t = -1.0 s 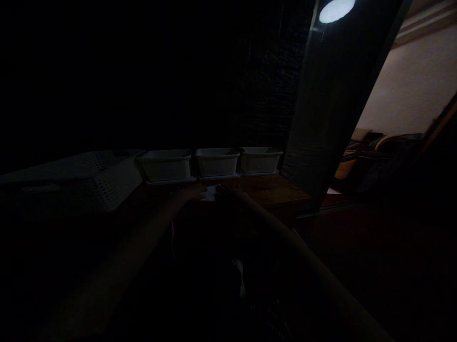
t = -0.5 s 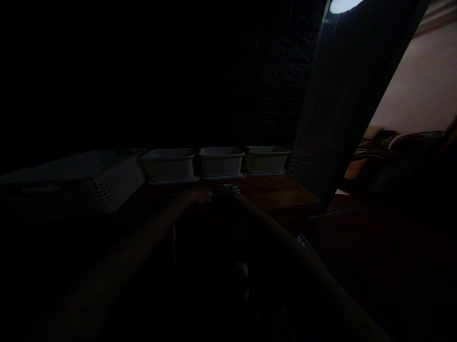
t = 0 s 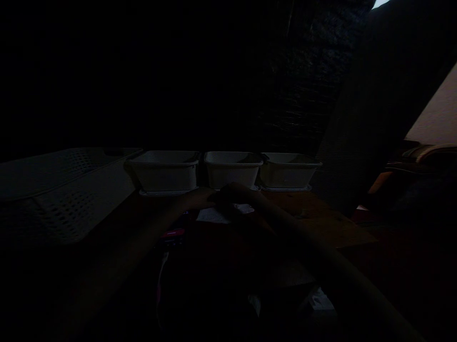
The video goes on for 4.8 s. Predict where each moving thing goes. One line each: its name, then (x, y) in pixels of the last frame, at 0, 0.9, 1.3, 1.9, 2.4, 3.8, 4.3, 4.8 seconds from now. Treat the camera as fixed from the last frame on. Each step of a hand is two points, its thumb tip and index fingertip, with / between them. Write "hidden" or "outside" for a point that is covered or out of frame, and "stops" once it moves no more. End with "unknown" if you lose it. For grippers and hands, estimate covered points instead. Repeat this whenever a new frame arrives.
right hand: (225, 198)/(224, 199) (223, 199)/(221, 199) (227, 198)/(226, 200) (225, 200)/(228, 201) (242, 196)/(240, 199) (243, 196)/(241, 199) (245, 200)/(242, 202) unknown

